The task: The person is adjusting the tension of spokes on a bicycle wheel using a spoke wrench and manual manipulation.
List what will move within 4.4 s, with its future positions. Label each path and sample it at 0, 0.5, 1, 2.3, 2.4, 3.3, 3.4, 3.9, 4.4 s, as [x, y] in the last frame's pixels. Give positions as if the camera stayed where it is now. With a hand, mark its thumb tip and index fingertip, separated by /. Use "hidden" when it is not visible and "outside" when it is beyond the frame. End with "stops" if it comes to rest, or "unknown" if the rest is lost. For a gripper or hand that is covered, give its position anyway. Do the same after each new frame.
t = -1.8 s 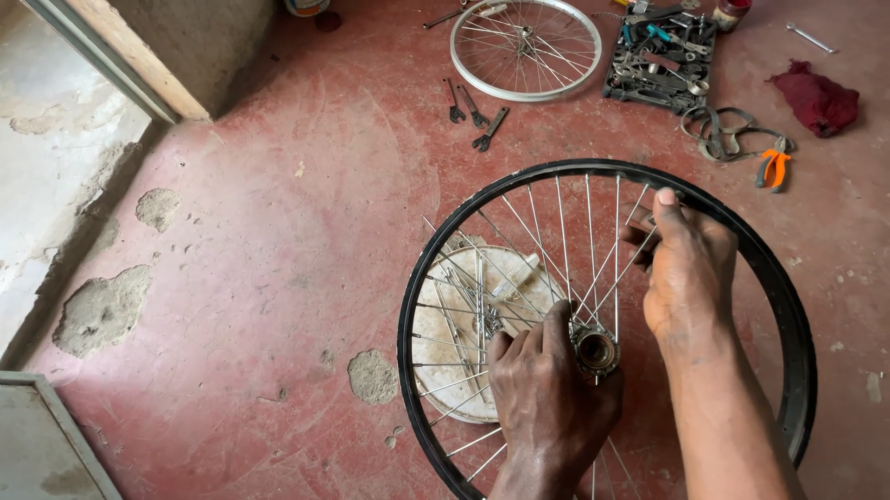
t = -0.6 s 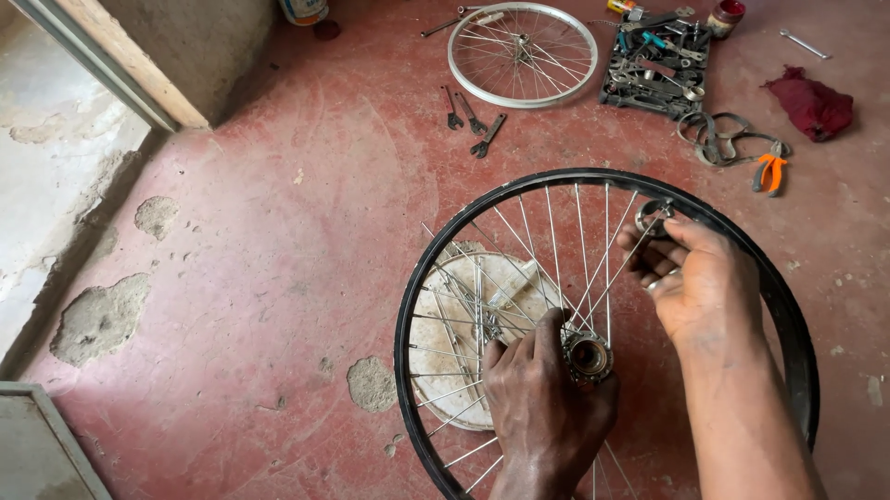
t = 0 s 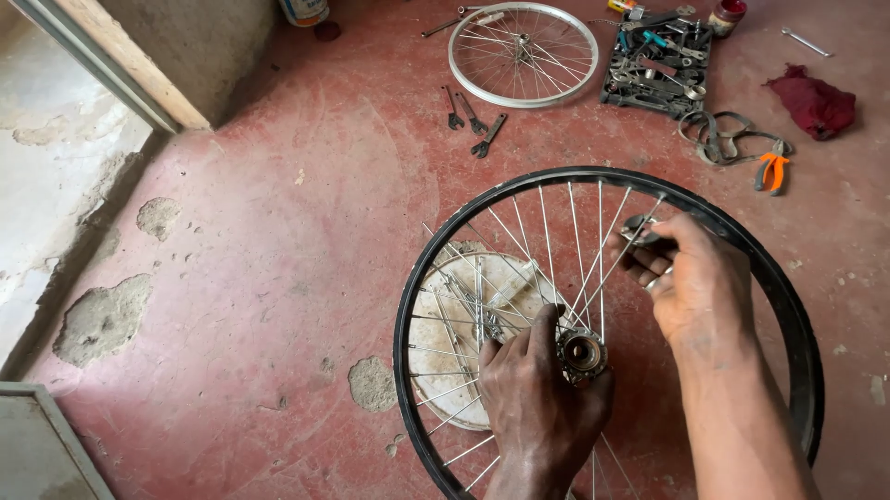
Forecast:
black-rimmed bicycle wheel: [598, 354] [610, 355] [624, 361] [611, 355] [611, 358] [605, 358] [600, 355] [574, 331] [572, 296]
round spoke wrench: [641, 231] [615, 216] [621, 214] [609, 208] [617, 211] [647, 248] [647, 261] hidden hidden
left hand: [593, 367]/[556, 309] [597, 375]/[563, 307] [606, 382]/[575, 315] [600, 378]/[560, 309] [599, 379]/[567, 312] [597, 375]/[568, 321] [593, 371]/[565, 324] [554, 338]/[510, 282] [481, 249]/[451, 238]
right hand: [662, 228]/[656, 221] [641, 220]/[624, 212] [649, 223]/[629, 210] [657, 218]/[639, 201] [640, 226]/[625, 211] [700, 199]/[675, 215] [702, 200]/[681, 221] [704, 196]/[769, 189] [689, 227]/[701, 223]

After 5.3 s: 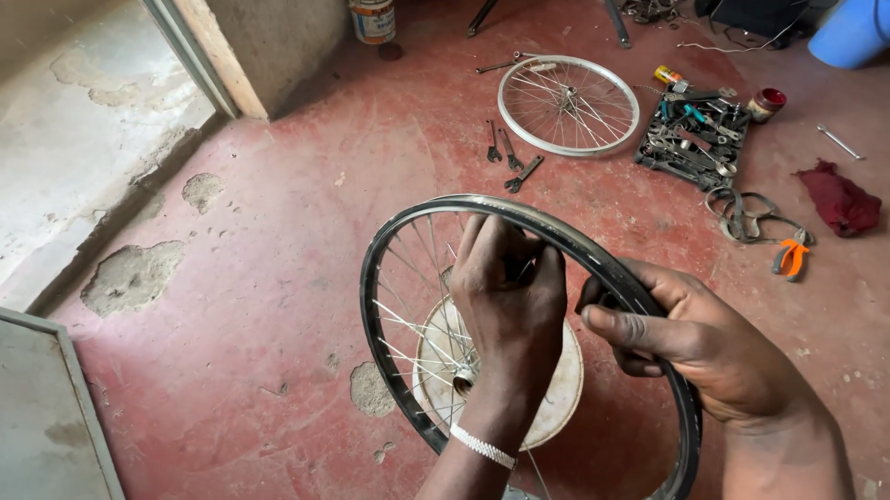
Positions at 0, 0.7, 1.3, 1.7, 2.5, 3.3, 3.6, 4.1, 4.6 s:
black-rimmed bicycle wheel: [521, 361] [493, 355] [405, 358] [419, 356] [417, 367] [465, 328] [476, 294] [470, 292] [507, 309]
round spoke wrench: hidden hidden hidden hidden hidden hidden hidden [631, 305] [657, 293]
thin metal spoke: hidden hidden hidden hidden hidden [550, 298] [511, 289] hidden hidden
left hand: [544, 252]/[533, 256] [554, 262]/[555, 250] [522, 260]/[527, 250] [529, 272]/[526, 267] [518, 289]/[521, 272] [536, 211]/[552, 232] [512, 192]/[531, 165] [468, 207]/[490, 174] [536, 249]/[555, 232]
right hand: [598, 322]/[590, 314] [587, 291]/[603, 302] [566, 293]/[541, 293] [560, 297]/[547, 299] [564, 301]/[537, 313] [591, 275]/[569, 266] [586, 258]/[540, 267] [563, 263]/[560, 241] [578, 267]/[572, 232]

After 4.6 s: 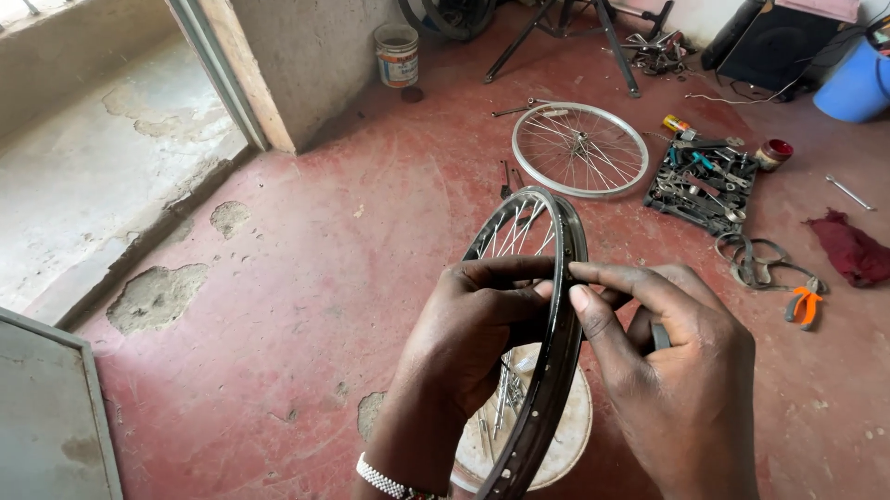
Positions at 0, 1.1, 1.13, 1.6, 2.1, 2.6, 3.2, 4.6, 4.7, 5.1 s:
black-rimmed bicycle wheel: [517, 344] [475, 343] [473, 344] [467, 329] [550, 328] [507, 374] [554, 399] [560, 383] [555, 375] [552, 378]
thin metal spoke: hidden hidden hidden hidden [596, 286] [611, 319] [626, 353] hidden hidden hidden
left hand: [546, 289]/[565, 273] [465, 246]/[493, 240] [464, 247]/[492, 237] [488, 254]/[498, 212] [531, 368]/[495, 269] [508, 374]/[484, 332] [534, 415]/[541, 371] [530, 390]/[532, 353] [525, 374]/[516, 340] [520, 378]/[513, 345]
right hand: [585, 308]/[580, 275] [529, 394]/[529, 379] [534, 386]/[532, 371] [526, 366]/[536, 401] [719, 331]/[696, 386] [645, 352]/[643, 380] [614, 347]/[612, 351] [612, 324]/[591, 322] [643, 317]/[597, 341] [735, 364]/[724, 359]

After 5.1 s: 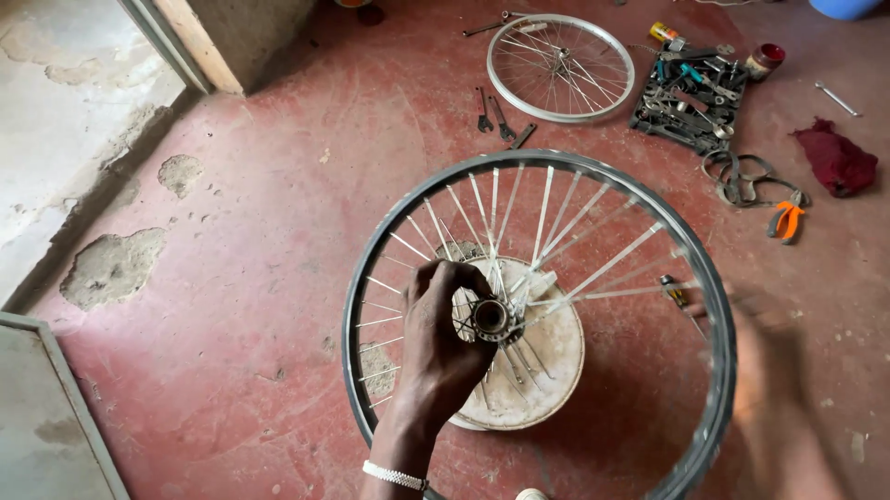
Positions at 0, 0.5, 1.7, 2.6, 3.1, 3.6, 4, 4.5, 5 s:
black-rimmed bicycle wheel: [528, 326] [556, 336] [562, 340] [550, 332] [566, 325] [507, 309] [526, 276] [605, 194] [691, 182]
round spoke wrench: hidden hidden [640, 317] hidden hidden [693, 322] hidden hidden hidden
thin metal spoke: hidden [569, 283] [590, 289] [559, 309] [533, 310] hidden hidden hidden [417, 301]
left hand: [495, 328]/[484, 295] [522, 342]/[496, 303] [527, 344]/[503, 299] [501, 337]/[484, 284] [543, 328]/[510, 280] [478, 290]/[468, 290] [465, 282]/[460, 277] [357, 253]/[359, 250] [422, 347]/[424, 328]
right hand: [720, 292]/[708, 288] [611, 288]/[600, 272] [637, 273]/[626, 268] [584, 324]/[588, 312] [563, 304]/[561, 297] [768, 231]/[636, 269] [661, 234]/[663, 274] [713, 196]/[735, 248] [855, 204]/[828, 163]

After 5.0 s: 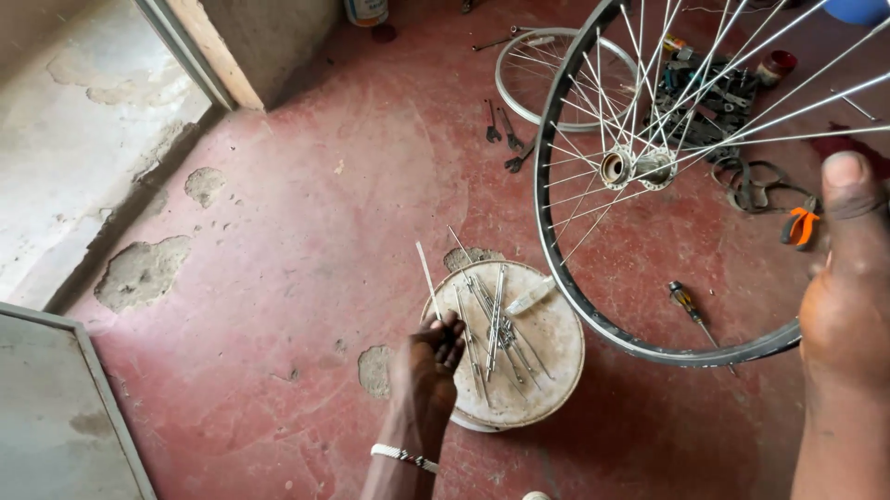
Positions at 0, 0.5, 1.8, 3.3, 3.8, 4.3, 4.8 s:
black-rimmed bicycle wheel: [695, 160] [676, 157] [561, 234] [544, 291] [554, 256] [599, 215] [597, 332]
thin metal spoke: [430, 283] [447, 310] [457, 324] stops
left hand: [434, 331]/[436, 313] [456, 340]/[452, 348] [342, 231]/[383, 258] [374, 234]/[400, 278] [327, 237]/[393, 270] [293, 243]/[392, 237] [357, 248]/[387, 199]
right hand: [853, 174]/[829, 138] [812, 168]/[796, 195] [803, 197]/[754, 227] [730, 244]/[694, 268] [784, 236]/[732, 251] [809, 240]/[811, 235] [782, 241]/[768, 222]

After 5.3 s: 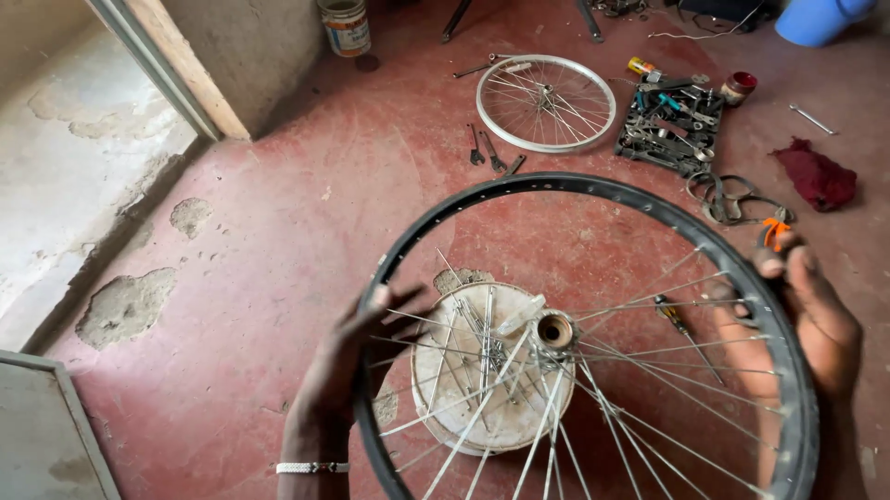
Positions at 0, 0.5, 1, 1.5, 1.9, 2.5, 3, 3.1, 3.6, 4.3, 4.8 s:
black-rimmed bicycle wheel: [577, 347] [568, 328] [551, 267] [529, 257] [515, 290] [503, 326] [509, 315] [510, 318] [515, 361] [545, 384] [548, 384]
round spoke wrench: hidden hidden hidden hidden hidden hidden hidden hidden [596, 274] [583, 254] [583, 255]
left hand: [383, 299]/[411, 285] [384, 280]/[412, 276] [397, 267]/[366, 255] [538, 318]/[497, 272] [540, 345]/[517, 317] [510, 346]/[532, 324] [505, 324]/[454, 239] [490, 325]/[475, 280] [477, 377]/[505, 341] [512, 393]/[538, 357] [516, 392]/[538, 361]
right hand: [804, 260]/[788, 244] [747, 250]/[727, 266] [726, 230]/[713, 274] [712, 221]/[705, 268] [682, 236]/[691, 234] [612, 285]/[605, 253] [514, 331]/[513, 317] [517, 327]/[510, 328] [603, 274]/[589, 268] [607, 269]/[597, 261] [601, 271]/[585, 257]

